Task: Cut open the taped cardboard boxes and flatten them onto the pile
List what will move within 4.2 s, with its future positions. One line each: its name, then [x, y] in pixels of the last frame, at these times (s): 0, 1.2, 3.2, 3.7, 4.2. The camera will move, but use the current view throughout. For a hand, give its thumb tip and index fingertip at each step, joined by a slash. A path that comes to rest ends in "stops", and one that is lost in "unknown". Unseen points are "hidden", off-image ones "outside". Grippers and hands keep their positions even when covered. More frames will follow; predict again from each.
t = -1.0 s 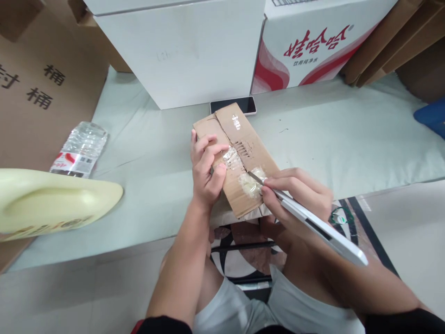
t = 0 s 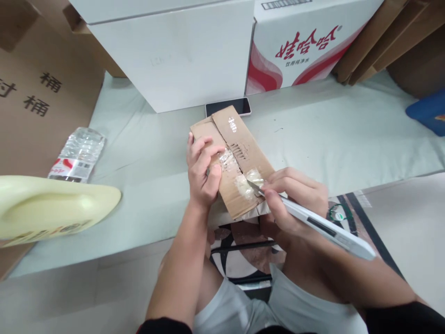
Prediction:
white utility knife: [316, 223] [275, 154] hidden hidden hidden
small brown cardboard box: [235, 162] hidden [229, 144] [223, 167] [205, 164]
right hand: [266, 191]/[266, 201] [266, 162]/[264, 151] [273, 166]/[278, 170] [285, 154]/[278, 153] [275, 155]/[277, 160]

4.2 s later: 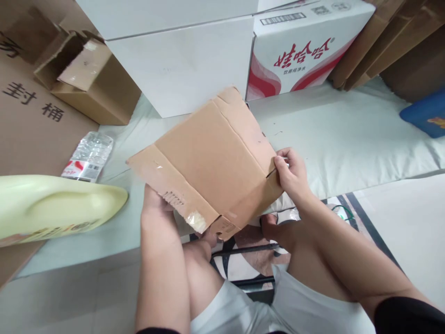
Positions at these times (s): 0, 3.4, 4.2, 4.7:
small brown cardboard box: [209, 165] [345, 32] hidden hidden
small brown cardboard box: [93, 79] [93, 79] [118, 95] [229, 173]
left hand: [163, 159]/[176, 161] [142, 161]/[156, 162] [103, 174]/[117, 178] [135, 167]/[137, 156]
right hand: [275, 156]/[276, 161] [302, 26]/[294, 35] [109, 113]/[97, 89] unknown

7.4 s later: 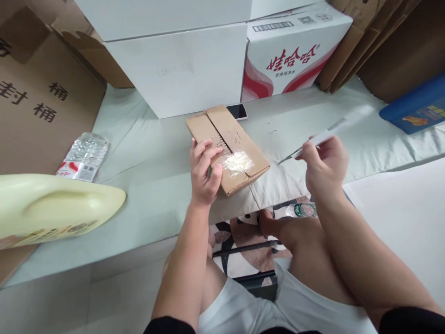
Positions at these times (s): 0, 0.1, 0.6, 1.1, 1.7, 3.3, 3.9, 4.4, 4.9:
white utility knife: [327, 134] [343, 162] [282, 185] [288, 186] [330, 167] hidden hidden hidden hidden
small brown cardboard box: [228, 148] [227, 149] [223, 149] [227, 148] [234, 148] [249, 199] [247, 206] [217, 159] [230, 159]
left hand: [217, 164]/[222, 152] [217, 164]/[222, 152] [217, 165]/[223, 153] [217, 164]/[223, 153] [248, 185]/[234, 151] [196, 159]/[206, 155] [199, 194]/[214, 152] [155, 155]/[174, 152] [170, 153]/[185, 152]
right hand: [300, 144]/[300, 146] [304, 151]/[308, 151] [255, 175]/[251, 173] [263, 172]/[262, 179] [313, 152]/[305, 148] [305, 159]/[277, 154] [295, 147]/[289, 140] [265, 169]/[269, 143] [293, 142]/[293, 138]

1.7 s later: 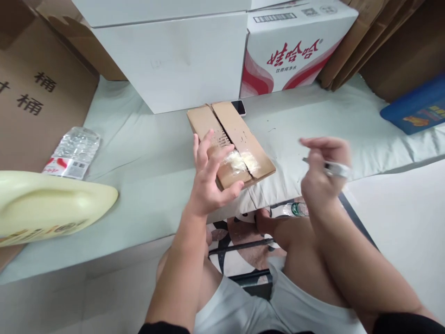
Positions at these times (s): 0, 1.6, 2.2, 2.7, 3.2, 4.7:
small brown cardboard box: [232, 147] [246, 200] [244, 207] [213, 158] [227, 157] [238, 188]
left hand: [245, 185]/[232, 150] [191, 158]/[202, 153] [193, 194]/[211, 150] [147, 152]/[168, 150] [163, 150]/[180, 150] [165, 154]/[188, 149]
right hand: [314, 152]/[305, 148] [305, 159]/[276, 154] [295, 147]/[289, 139] [264, 168]/[268, 142] [293, 141]/[292, 137] [297, 167]/[289, 168]

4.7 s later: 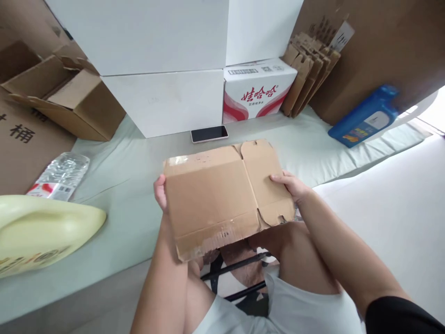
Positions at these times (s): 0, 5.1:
small brown cardboard box: [226, 198] [290, 57]
left hand: [162, 173]/[181, 168] [128, 182]/[150, 178]
right hand: [271, 176]/[266, 178] [255, 58]/[251, 57]

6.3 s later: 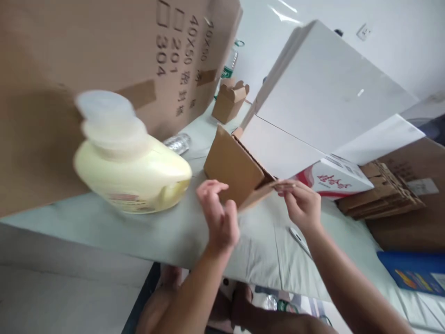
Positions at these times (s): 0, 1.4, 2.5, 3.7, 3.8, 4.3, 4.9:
white utility knife: [300, 241] [300, 241] [300, 241] [300, 241] [300, 241] [302, 234] [392, 304]
small brown cardboard box: [238, 169] [315, 227] [305, 235] [309, 223] [325, 228] [312, 227] [308, 226]
left hand: [228, 197]/[228, 189] [283, 205]/[283, 198] [276, 211]/[276, 192] [270, 223]/[261, 226] [276, 204]/[269, 188] [295, 224]/[293, 210] [298, 227]/[291, 210]

